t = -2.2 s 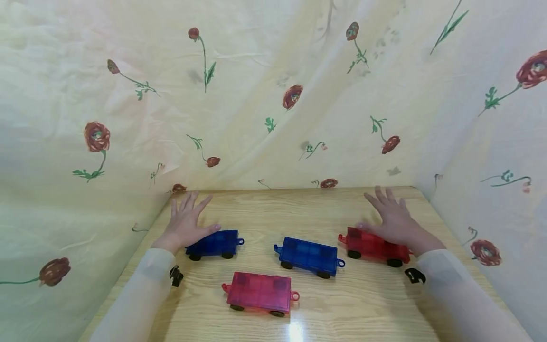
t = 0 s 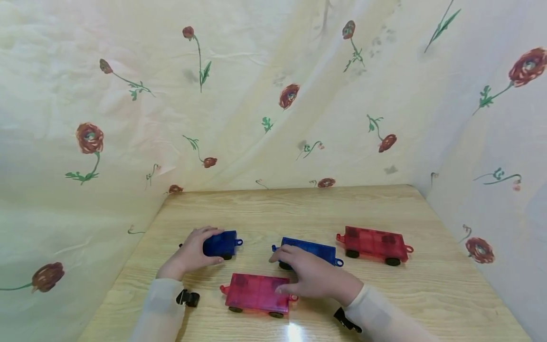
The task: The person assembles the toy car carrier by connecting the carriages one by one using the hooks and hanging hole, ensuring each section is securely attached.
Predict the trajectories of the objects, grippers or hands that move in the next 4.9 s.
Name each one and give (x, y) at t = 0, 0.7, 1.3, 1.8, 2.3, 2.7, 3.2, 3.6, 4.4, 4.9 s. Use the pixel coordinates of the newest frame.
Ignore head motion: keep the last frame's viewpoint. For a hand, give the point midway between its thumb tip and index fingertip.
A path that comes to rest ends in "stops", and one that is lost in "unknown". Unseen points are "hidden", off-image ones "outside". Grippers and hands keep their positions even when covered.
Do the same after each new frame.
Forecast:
blue toy carriage: (212, 244) (212, 244) (210, 244) (206, 244) (201, 243) (199, 243) (201, 247) (202, 249) stops
red toy carriage: (257, 294) (257, 294) (258, 293) (259, 284) (257, 273) (258, 266) stops
left hand: (232, 244) (230, 244) (228, 245) (225, 243) (220, 243) (217, 244) (218, 248) (219, 251) (217, 253) (218, 255)
right hand: (281, 276) (280, 302) (280, 303) (277, 293) (274, 277) (274, 271) stops

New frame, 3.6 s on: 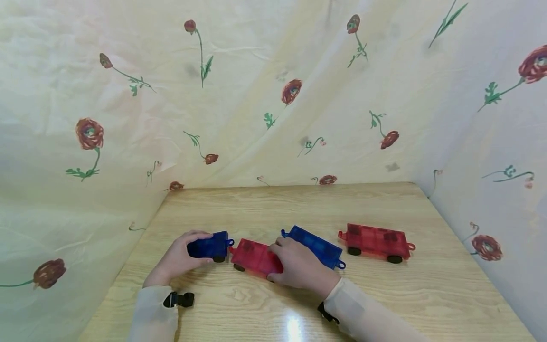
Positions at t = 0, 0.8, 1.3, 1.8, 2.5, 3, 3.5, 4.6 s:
blue toy carriage: (203, 247) (202, 248) (202, 250) (201, 250) (191, 253) stops
red toy carriage: (261, 259) (261, 260) (261, 260) (260, 259) (250, 258) stops
left hand: (221, 248) (219, 250) (220, 253) (219, 253) (209, 255) (211, 250) (234, 243) (273, 261)
right hand: (276, 265) (276, 265) (275, 265) (276, 264) (307, 249) (312, 246) (314, 244) (313, 250)

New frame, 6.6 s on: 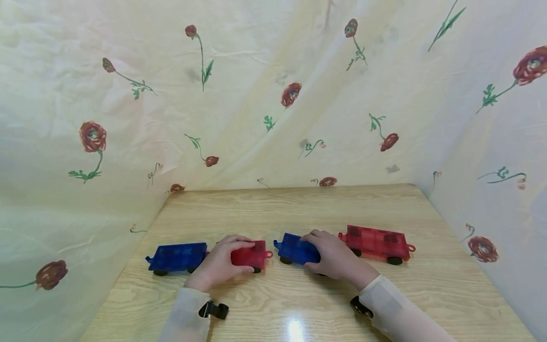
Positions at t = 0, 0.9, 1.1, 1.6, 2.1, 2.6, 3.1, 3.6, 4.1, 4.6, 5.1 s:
blue toy carriage: (306, 252) (304, 253) (304, 253) (299, 261) stops
right hand: (310, 253) (308, 255) (307, 255) (303, 262) stops

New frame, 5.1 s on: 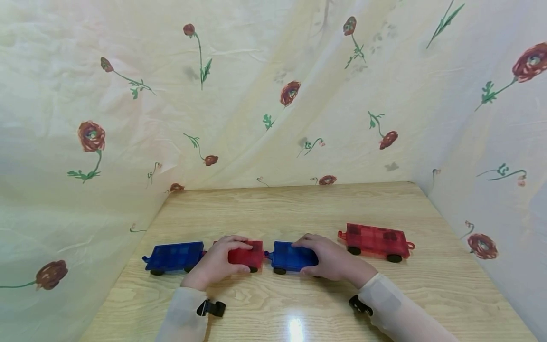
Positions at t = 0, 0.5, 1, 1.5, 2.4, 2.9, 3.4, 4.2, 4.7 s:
blue toy carriage: (174, 257) (173, 258) (169, 258) (165, 259) stops
red toy carriage: (236, 255) (235, 255) (231, 255) (227, 255) (222, 255) stops
blue toy carriage: (300, 257) (298, 258) (294, 258) (290, 258) (284, 257) stops
left hand: (260, 258) (259, 258) (255, 258) (251, 258) (248, 255) (247, 252) (255, 249) (282, 250) (301, 253)
right hand: (304, 259) (307, 259) (334, 247) (360, 240) (377, 236) (377, 239) (378, 240) (373, 243) (370, 245)

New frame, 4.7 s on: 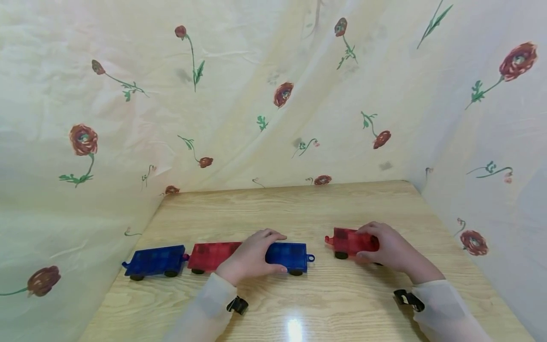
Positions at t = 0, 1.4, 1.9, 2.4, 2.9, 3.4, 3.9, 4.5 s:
blue toy carriage: (279, 257) (276, 259) (274, 261) (270, 264) (268, 263) (270, 263) stops
red toy carriage: (362, 244) (354, 248) (352, 250) (348, 253) (345, 257) (339, 262) stops
left hand: (296, 253) (302, 259) (300, 261) (295, 264) (293, 263) (294, 266) (296, 268) (298, 267)
right hand: (365, 244) (357, 249) (355, 250) (351, 253) (347, 258) (343, 264) stops

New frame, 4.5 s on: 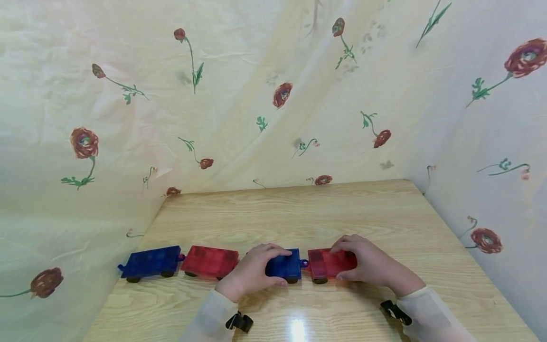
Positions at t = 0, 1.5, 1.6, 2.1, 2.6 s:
left hand: (299, 267) (299, 270) (299, 270) (298, 269) (285, 265)

